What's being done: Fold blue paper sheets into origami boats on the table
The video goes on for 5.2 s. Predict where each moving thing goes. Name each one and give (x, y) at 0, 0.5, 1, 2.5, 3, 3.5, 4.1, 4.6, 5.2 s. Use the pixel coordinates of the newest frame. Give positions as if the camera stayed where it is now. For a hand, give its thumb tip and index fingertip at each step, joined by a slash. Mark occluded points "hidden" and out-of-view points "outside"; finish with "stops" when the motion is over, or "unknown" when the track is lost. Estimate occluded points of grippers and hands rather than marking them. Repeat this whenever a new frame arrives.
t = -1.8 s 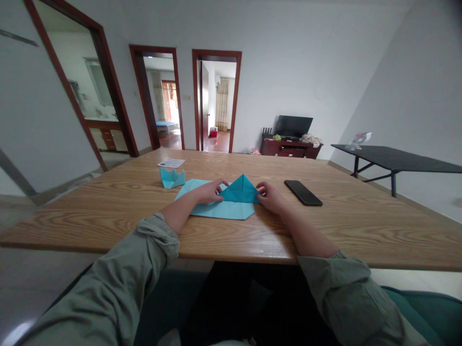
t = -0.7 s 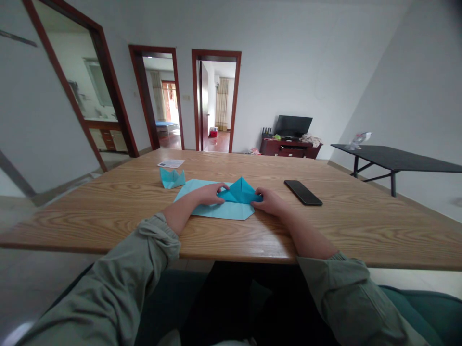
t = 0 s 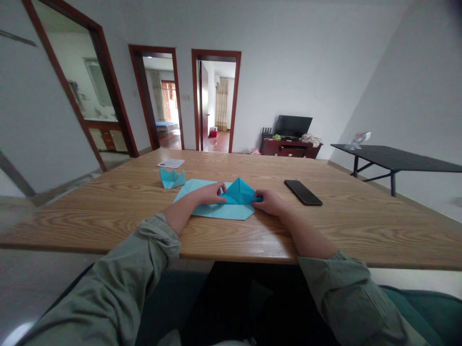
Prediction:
darker blue origami paper boat: (239, 193) (238, 194) (238, 195) (238, 192) (237, 190) (240, 178) (239, 176) (238, 174) (221, 169)
left hand: (226, 202)/(226, 193) (228, 205)/(225, 194) (228, 208)/(227, 196) (222, 196)/(227, 189) (222, 196)/(223, 190) (226, 185)/(224, 186) (226, 183)/(226, 173) (220, 162)/(216, 155) (228, 165)/(220, 156)
right hand: (253, 204)/(255, 201) (253, 204)/(254, 200) (252, 204)/(253, 201) (254, 200)/(252, 193) (255, 193)/(258, 190) (262, 179)/(263, 179) (260, 183)/(258, 184) (256, 184)/(254, 176) (244, 178)/(244, 172)

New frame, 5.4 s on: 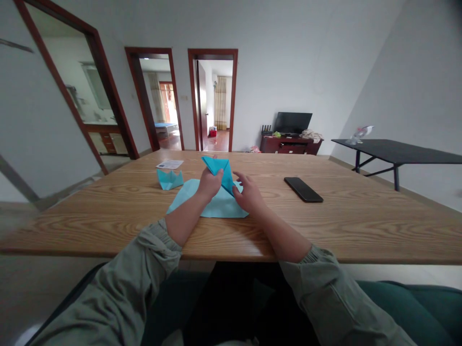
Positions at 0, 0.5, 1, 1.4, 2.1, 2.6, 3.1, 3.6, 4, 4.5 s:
darker blue origami paper boat: (222, 173) (238, 170) (237, 170) (237, 171) (237, 178) (237, 177) (236, 183) (237, 187) (230, 195) (228, 202)
left hand: (224, 168)/(220, 158) (240, 179)/(240, 166) (239, 178)/(237, 165) (237, 175)/(237, 169) (232, 182)/(236, 169) (234, 182)/(236, 170) (222, 178)/(231, 174) (223, 176)/(232, 174) (230, 188)/(229, 175) (227, 206)/(235, 197)
right hand: (234, 186)/(233, 172) (236, 182)/(228, 177) (234, 183)/(235, 172) (235, 182)/(238, 171) (239, 184)/(237, 173) (241, 182)/(239, 175) (248, 182)/(247, 173) (250, 188)/(240, 176) (237, 202)/(229, 182) (234, 212)/(229, 196)

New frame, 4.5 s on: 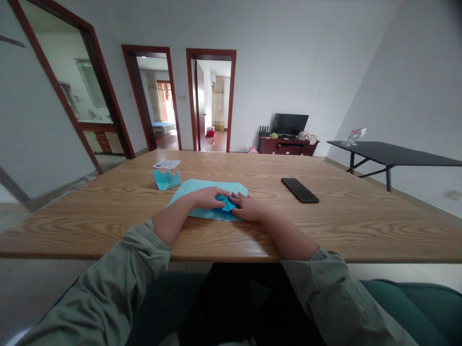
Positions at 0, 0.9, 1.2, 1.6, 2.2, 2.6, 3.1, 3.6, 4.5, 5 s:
darker blue origami paper boat: (226, 203) (226, 207) (227, 208) (227, 208) (227, 194) (237, 176) (224, 175) (228, 181) (237, 183) (234, 181)
left hand: (225, 207)/(233, 198) (223, 198)/(227, 190) (227, 209)/(228, 197) (228, 206)/(228, 197) (227, 190)/(224, 170) (239, 184)/(238, 176) (223, 174)/(225, 174) (227, 182)/(228, 184) (236, 190)/(238, 175) (235, 187)/(236, 179)
right hand: (232, 212)/(227, 197) (233, 199)/(233, 198) (232, 203)/(232, 197) (231, 206)/(231, 193) (233, 192)/(233, 188) (239, 184)/(236, 178) (228, 203)/(220, 182) (230, 193)/(225, 188) (231, 190)/(230, 175) (233, 190)/(231, 175)

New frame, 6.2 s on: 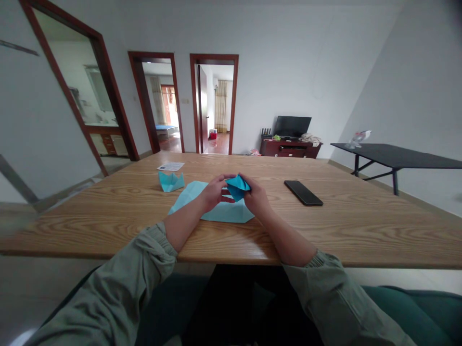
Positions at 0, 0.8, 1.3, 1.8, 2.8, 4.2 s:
darker blue origami paper boat: (238, 186) (236, 188) (235, 192) (234, 192) (236, 201) hidden
left hand: (232, 184)/(235, 176) (230, 186)/(237, 176) (238, 187)/(233, 176) (236, 189)/(233, 182) (229, 192)/(229, 192) unknown
right hand: (247, 190)/(239, 174) (246, 190)/(237, 175) (241, 193)/(233, 180) (237, 190)/(234, 186) (241, 195)/(239, 194) (241, 211)/(242, 195)

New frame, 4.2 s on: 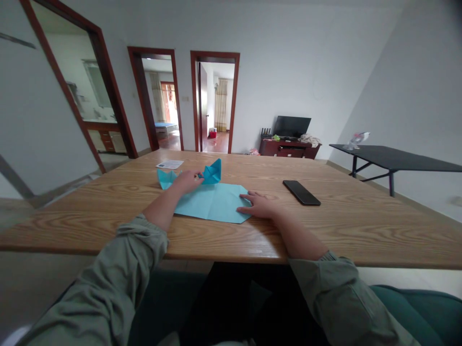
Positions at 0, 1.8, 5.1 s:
light blue creased paper sheet: (213, 203) hidden (246, 194)

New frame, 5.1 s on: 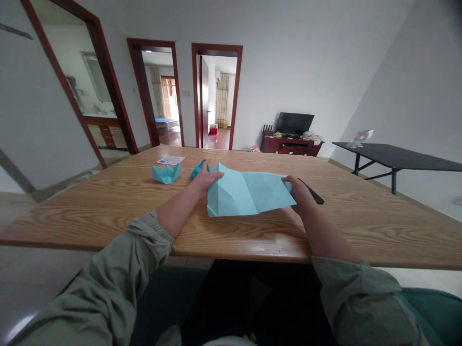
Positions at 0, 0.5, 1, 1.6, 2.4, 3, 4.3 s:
light blue creased paper sheet: (249, 191) (248, 188) (251, 198) (248, 197) (254, 199) (252, 200) (252, 203)
left hand: (226, 173)/(209, 160) (217, 159)/(229, 162) (253, 220)/(255, 205) (251, 217)/(251, 199) (252, 208)/(247, 189) (263, 228)/(265, 210) (234, 179)/(232, 167)
right hand: (283, 179)/(281, 181) (274, 185)/(273, 187) (273, 181)/(275, 175) (252, 200)/(253, 193) (265, 181)/(265, 178) (258, 193)/(260, 185) (256, 187)/(250, 182)

